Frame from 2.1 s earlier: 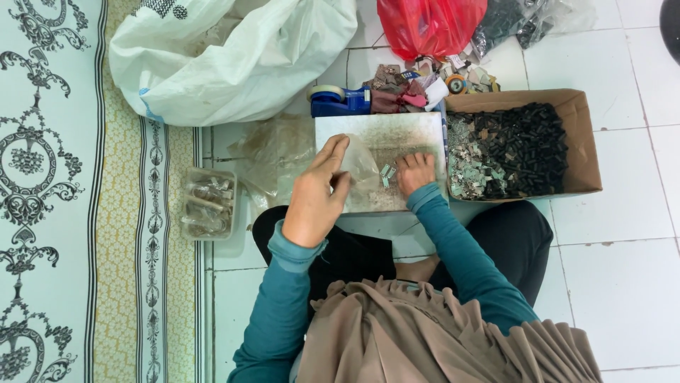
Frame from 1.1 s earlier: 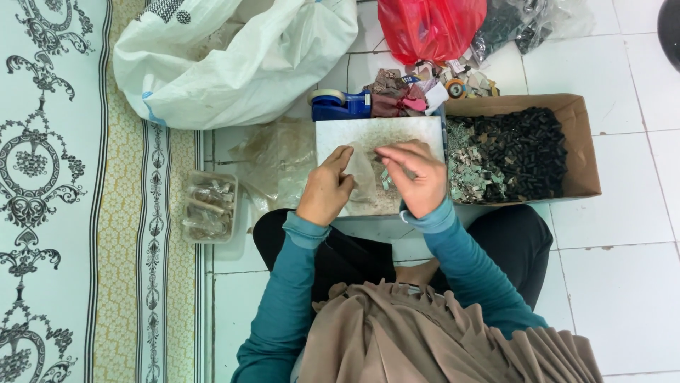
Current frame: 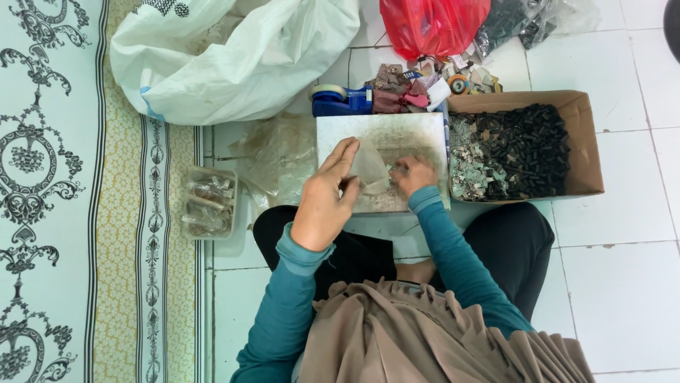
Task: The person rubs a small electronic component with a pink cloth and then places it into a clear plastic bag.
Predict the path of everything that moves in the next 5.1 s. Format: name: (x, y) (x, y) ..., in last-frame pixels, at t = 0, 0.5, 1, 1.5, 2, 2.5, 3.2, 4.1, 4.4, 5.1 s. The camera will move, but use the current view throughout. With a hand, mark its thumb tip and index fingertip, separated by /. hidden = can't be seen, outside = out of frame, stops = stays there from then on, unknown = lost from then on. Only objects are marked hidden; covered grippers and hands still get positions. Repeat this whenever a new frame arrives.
small clear plastic bag: (368, 170) (363, 173) (363, 177) (357, 173) (359, 169) (357, 173) (359, 171) (343, 168) (346, 162) (345, 163)
few small green electronic components: (391, 176) (387, 176) (388, 171) (389, 164) (390, 166) (378, 155) hidden hidden hidden hidden
small green electronic component: hidden hidden hidden (381, 155) (381, 155) (381, 155) (381, 155) (380, 154) (381, 154) (361, 155)
left hand: (354, 178)/(356, 141) (350, 182)/(352, 149) (349, 177)/(350, 148) (344, 174)/(345, 141) (342, 180)/(344, 141) (342, 174)/(342, 144) (344, 174)/(345, 138) (332, 173)/(329, 144) (332, 175)/(331, 142) (337, 168)/(336, 138)
right hand: (391, 169)/(399, 162) (386, 171)/(395, 168) (384, 173)/(392, 168) (390, 162)/(395, 158) (384, 169)/(391, 161) (377, 157)/(386, 152) (385, 172)/(392, 168) (380, 159)/(385, 156) (380, 155)/(387, 155) (367, 149)/(364, 143)

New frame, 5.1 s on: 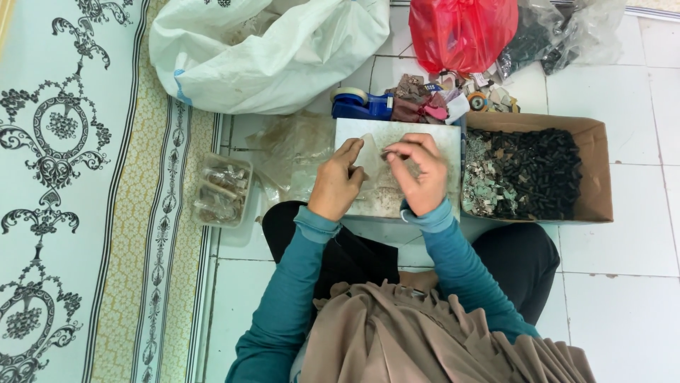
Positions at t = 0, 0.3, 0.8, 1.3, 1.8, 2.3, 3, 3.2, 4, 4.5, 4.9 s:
small clear plastic bag: (369, 163) (369, 160) (381, 154) (416, 124) (390, 181) (399, 194) (414, 152) (403, 189) (403, 178) (402, 192) (402, 187)
left hand: (360, 167)/(362, 138) (357, 166)/(359, 136) (343, 149)/(346, 125) (330, 172)/(334, 154) (341, 192)/(341, 170) (376, 227)/(397, 202) (394, 169)/(410, 157) (383, 210)/(393, 199) (387, 208)/(398, 191) (394, 216)/(403, 191) (387, 219)/(401, 207)
right hand: (392, 151)/(390, 145) (391, 161)/(384, 139) (382, 146)/(379, 142) (422, 115)/(417, 111) (389, 205)/(381, 199) (413, 214)/(397, 206) (424, 170)/(414, 163) (427, 217)/(403, 206) (388, 197)/(387, 173) (427, 210)/(410, 190) (416, 223)/(412, 207)

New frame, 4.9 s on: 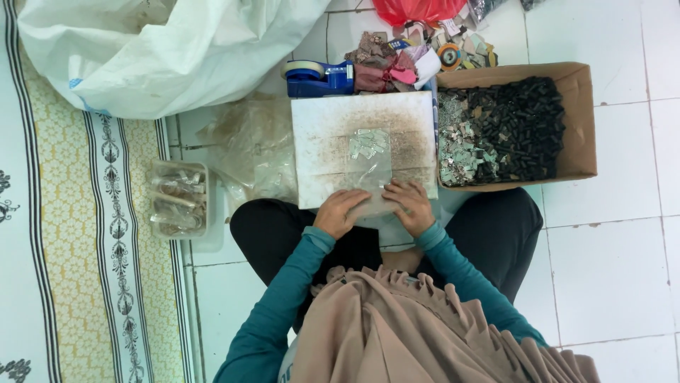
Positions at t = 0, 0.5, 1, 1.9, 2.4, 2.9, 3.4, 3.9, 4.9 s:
small clear plastic bag: (370, 170) (368, 167) (369, 159) (382, 122) (366, 159) (364, 165) (364, 162) (363, 159) (366, 166)
left hand: (358, 207)/(371, 192) (347, 183)/(341, 161) (373, 197)/(372, 172) (352, 120)/(371, 106) (351, 190)/(365, 179) (350, 195)/(361, 175) (365, 196)/(358, 167) (368, 198)/(360, 171) (370, 206)/(364, 172)
right hand: (388, 208)/(383, 190) (388, 181)/(391, 163) (386, 179)/(382, 170) (394, 113)/(393, 110) (388, 186)/(380, 180) (377, 174)/(375, 162) (366, 166)/(370, 155) (365, 179)/(365, 158) (368, 206)/(365, 183)

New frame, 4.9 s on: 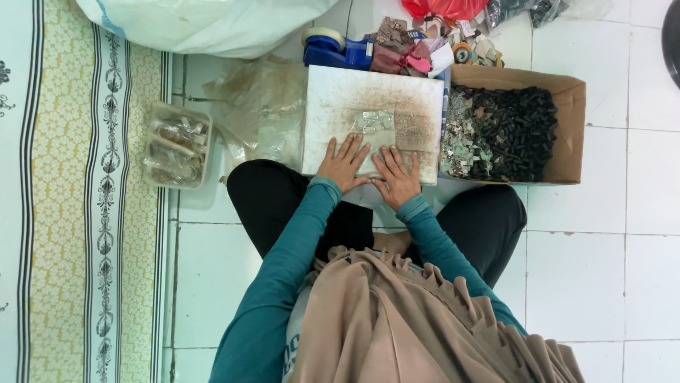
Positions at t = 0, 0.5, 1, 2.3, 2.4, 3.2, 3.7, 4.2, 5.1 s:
left hand: (371, 180)/(370, 147) (366, 173)/(375, 152) (372, 170)/(371, 161) (360, 166)/(358, 160) (359, 163)/(358, 159) (362, 166)/(368, 154) (363, 172)/(368, 158) (368, 169)/(372, 164) (362, 167)/(358, 166)
right hand: (370, 178)/(372, 154) (378, 173)/(372, 155) (374, 176)/(376, 155) (384, 164)/(384, 160) (382, 163)/(384, 159) (377, 157)/(381, 152) (378, 157)/(379, 154) (375, 171)/(378, 158) (386, 164)/(387, 162)

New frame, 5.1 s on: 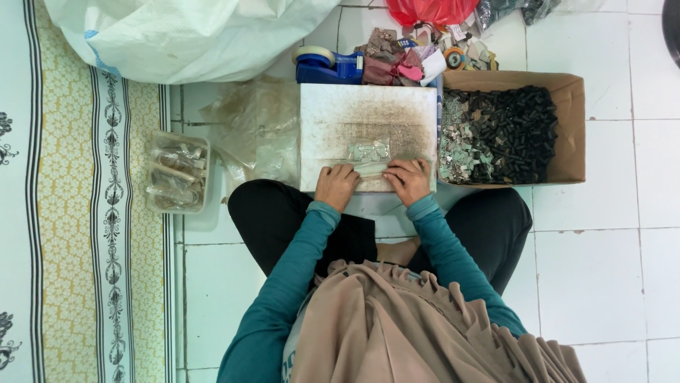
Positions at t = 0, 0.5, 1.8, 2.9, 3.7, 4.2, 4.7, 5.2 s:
left hand: (360, 177)/(356, 177) (357, 173)/(349, 175) (357, 174)/(359, 171) (355, 169)/(351, 169) (354, 168)/(345, 168) (353, 164)/(361, 158) (351, 157)/(367, 151) (350, 160)/(367, 151)
right hand: (384, 173)/(385, 171) (384, 168)/(388, 168) (387, 172)/(389, 167) (386, 167)/(387, 164) (385, 158)/(392, 159) (383, 154)/(393, 152) (386, 144)/(394, 145) (359, 68)/(363, 63)

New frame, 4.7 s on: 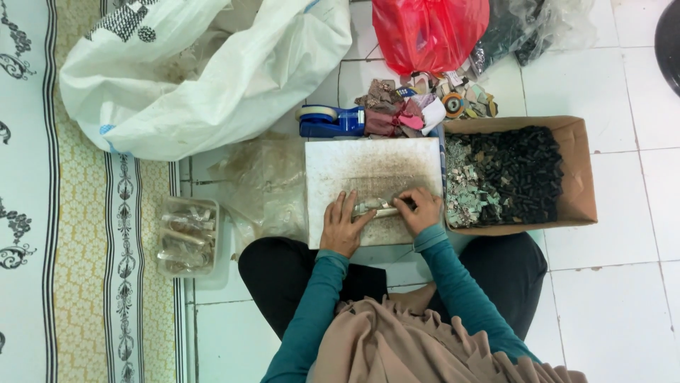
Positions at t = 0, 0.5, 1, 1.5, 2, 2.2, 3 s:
piece of clear tape: hidden hidden hidden hidden (367, 116) (370, 119) (382, 166)
right hand: (393, 198)/(400, 199) (361, 125)/(365, 120) (351, 120)/(354, 113) (352, 120)/(356, 117) (367, 112)/(371, 114) (371, 114)/(380, 118) (383, 159)/(382, 154)

